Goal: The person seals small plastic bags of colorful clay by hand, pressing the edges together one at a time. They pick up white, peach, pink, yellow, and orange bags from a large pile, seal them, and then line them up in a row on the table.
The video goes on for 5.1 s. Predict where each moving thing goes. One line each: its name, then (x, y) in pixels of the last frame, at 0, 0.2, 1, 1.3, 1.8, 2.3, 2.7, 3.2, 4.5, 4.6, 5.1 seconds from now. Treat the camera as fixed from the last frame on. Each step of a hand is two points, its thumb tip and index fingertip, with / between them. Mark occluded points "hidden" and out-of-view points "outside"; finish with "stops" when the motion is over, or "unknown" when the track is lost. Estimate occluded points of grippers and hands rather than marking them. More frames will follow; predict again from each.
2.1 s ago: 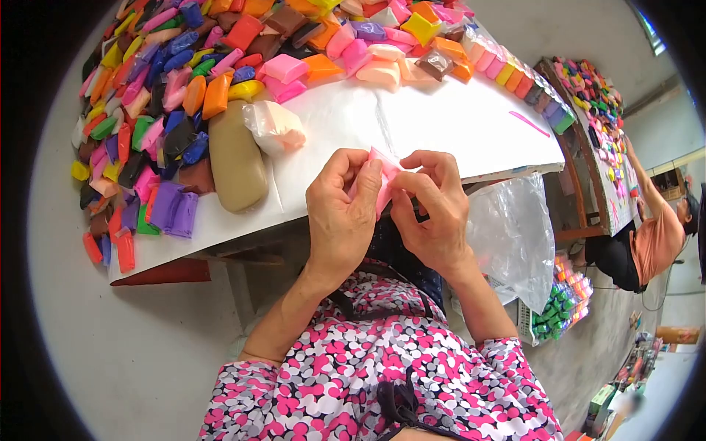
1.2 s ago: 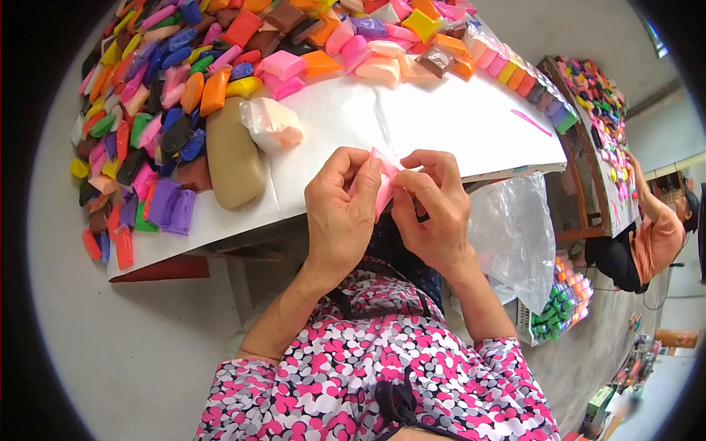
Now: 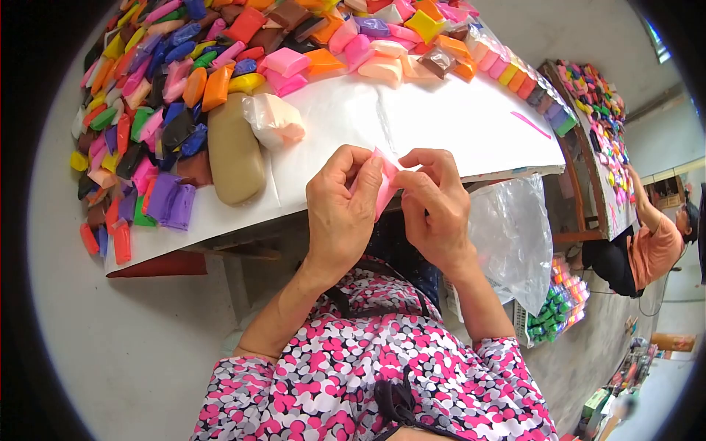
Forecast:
light pink clay bag: (383, 182) (383, 182) (386, 185) (386, 184) (385, 187) (384, 189) (385, 189) (386, 190) (391, 181) (395, 174) (394, 169)
left hand: (379, 157)/(383, 165) (381, 155)/(382, 165) (381, 158)/(386, 163) (379, 159)/(385, 162) (380, 159)/(383, 168) (379, 160)/(381, 171) (380, 160)/(383, 171) (382, 160)/(385, 171) (372, 177)/(379, 168) (366, 191)/(370, 176) (375, 187)/(365, 187)
right hand: (407, 191)/(397, 173) (403, 188)/(394, 173) (400, 153)/(398, 162) (397, 159)/(397, 161) (404, 194)/(393, 175) (405, 197)/(396, 183) (403, 197)/(397, 182) (403, 196)/(398, 184) (403, 139)/(403, 150) (405, 131)/(407, 144) (388, 132)/(396, 137)

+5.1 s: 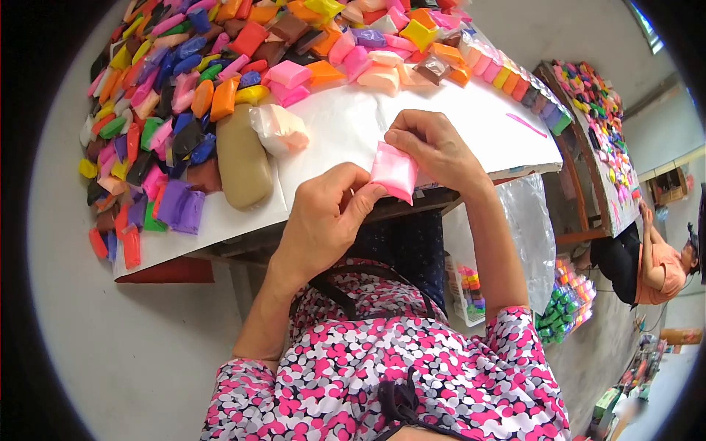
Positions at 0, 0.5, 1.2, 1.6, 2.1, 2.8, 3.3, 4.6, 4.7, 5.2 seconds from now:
light pink clay bag: (394, 172) (389, 161) (390, 171) (404, 174) (398, 161) (393, 147) (391, 139) (301, 114) stops
left hand: (376, 189)/(367, 189) (370, 168)/(363, 173) (370, 198)/(373, 189) (375, 199)/(378, 184) (368, 170)/(368, 179) (363, 164)/(380, 181) (363, 166)/(363, 149) (282, 139)/(285, 83) (283, 141)/(287, 84) (283, 145)/(274, 71)
right hand: (388, 137)/(395, 142) (409, 168)/(434, 161) (414, 197)/(427, 202) (404, 141)/(408, 147) (433, 118)/(415, 136) (422, 118)/(412, 125) (407, 131)/(380, 102) (311, 141)/(300, 108) (312, 143)/(301, 107) (315, 146)/(306, 98)

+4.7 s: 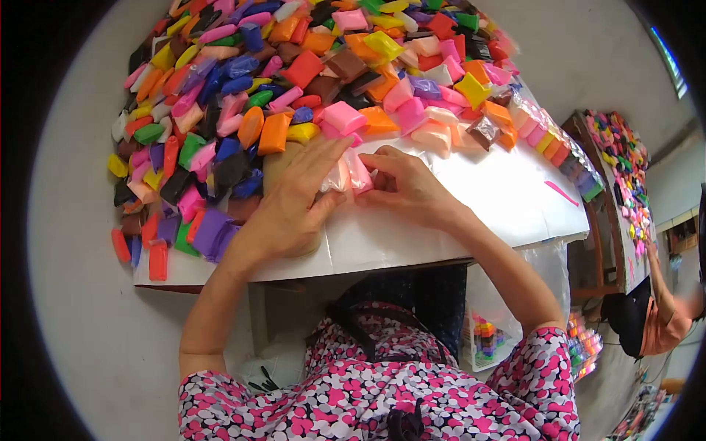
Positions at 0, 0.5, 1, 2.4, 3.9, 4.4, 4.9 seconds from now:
pink clay bag: (343, 118) (343, 118) (343, 118) (341, 117) (431, 214) (406, 134) (353, 106)
left hand: (337, 197)/(348, 138) (337, 202)/(336, 122) (254, 230)/(197, 59) unknown
right hand: (363, 200)/(355, 159) (367, 205)/(362, 151) (385, 203)/(379, 151) (349, 122)/(359, 101) (460, 229)/(420, 200) (412, 147)/(411, 123) (360, 117)/(370, 99)

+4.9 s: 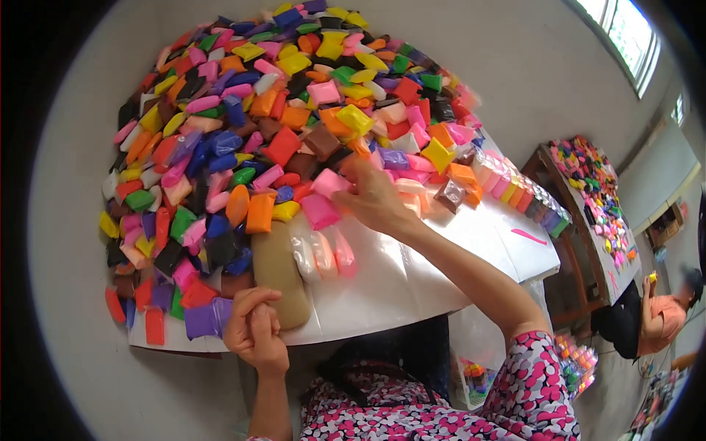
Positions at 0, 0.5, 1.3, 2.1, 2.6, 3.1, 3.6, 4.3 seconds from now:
hot pink clay bag: hidden hidden (412, 165) (429, 299) (419, 291) (421, 295) (427, 298) (427, 308)
left hand: (258, 304)/(267, 291) (257, 326)/(263, 307) (360, 369)/(373, 356) (409, 314)/(407, 298) (409, 306)/(405, 306) (412, 306)/(407, 307) (413, 311)/(410, 310) (410, 332)/(412, 330)
right hand: (337, 196)/(344, 177) (369, 199)/(373, 187) (426, 163)/(428, 160) (427, 266)/(431, 275) (460, 266)/(454, 271) (434, 305)/(442, 306) (437, 311)/(449, 315) (441, 328)/(449, 330)

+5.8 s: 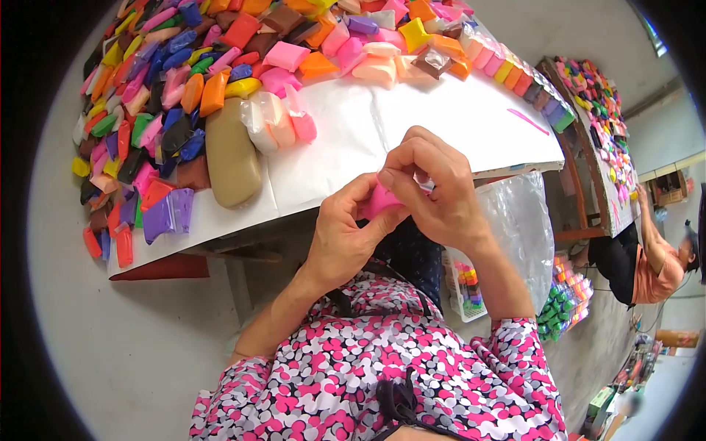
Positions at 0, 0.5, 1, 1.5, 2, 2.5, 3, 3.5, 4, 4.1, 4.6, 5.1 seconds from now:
hot pink clay bag: (382, 198) (388, 191) (402, 159) (375, 112) (316, 100) (318, 102) stops
yellow clay bag: (414, 34) (414, 34) (414, 34) (414, 34) (414, 34) (414, 34) (414, 34) (414, 34) (414, 34) (414, 34) (409, 31) (393, 107)
left hand: (405, 208)/(401, 182) (398, 204)/(396, 175) (394, 183)/(373, 131) (313, 190)/(297, 148) (202, 134)/(194, 102) (218, 137)/(206, 99) (240, 153)/(232, 111) (340, 180)/(354, 162) (344, 176)/(348, 163) (344, 176)/(348, 163) (346, 174)/(350, 161) (362, 164)/(357, 134)
right hand: (385, 175)/(390, 165) (408, 167)/(415, 163) (385, 182)/(409, 122) (375, 127)/(372, 97) (320, 124)/(314, 95) (321, 127)/(318, 100) (327, 132)/(325, 94) (343, 141)/(341, 97) (371, 96)/(361, 69) (371, 73)/(364, 57) (404, 28)/(417, 25) (398, 80)/(390, 87)

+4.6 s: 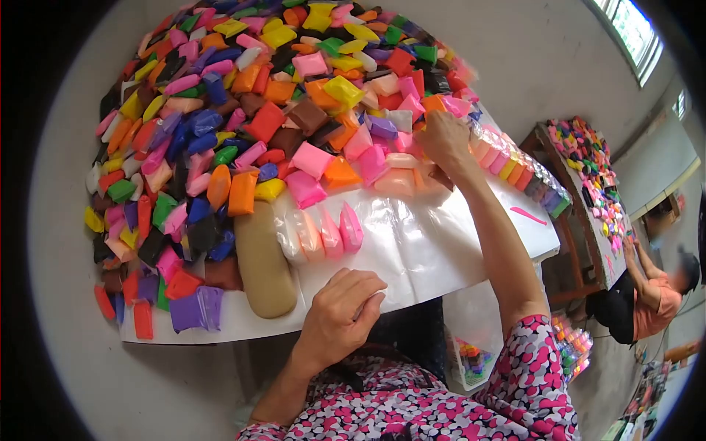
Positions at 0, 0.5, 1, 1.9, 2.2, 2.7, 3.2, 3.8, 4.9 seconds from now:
yellow clay bag: (425, 135) (420, 241) (422, 275) (419, 292) (418, 279) (417, 282) (422, 284) (430, 302) (433, 311)
left hand: (377, 296)/(381, 287) (391, 291)/(388, 265) (404, 305)/(401, 298) (408, 296)/(402, 264) (408, 284)/(393, 259) (414, 309)/(408, 306) (408, 308)/(407, 312) (402, 325)/(407, 318) (404, 331)/(410, 323)
right hand: (419, 130)/(431, 125) (426, 218)/(417, 219) (438, 255)/(423, 254) (442, 299)/(440, 281) (438, 289)/(442, 287) (435, 295)/(443, 295) (435, 303)/(443, 306) (447, 315)/(463, 303) (432, 284)/(437, 285)

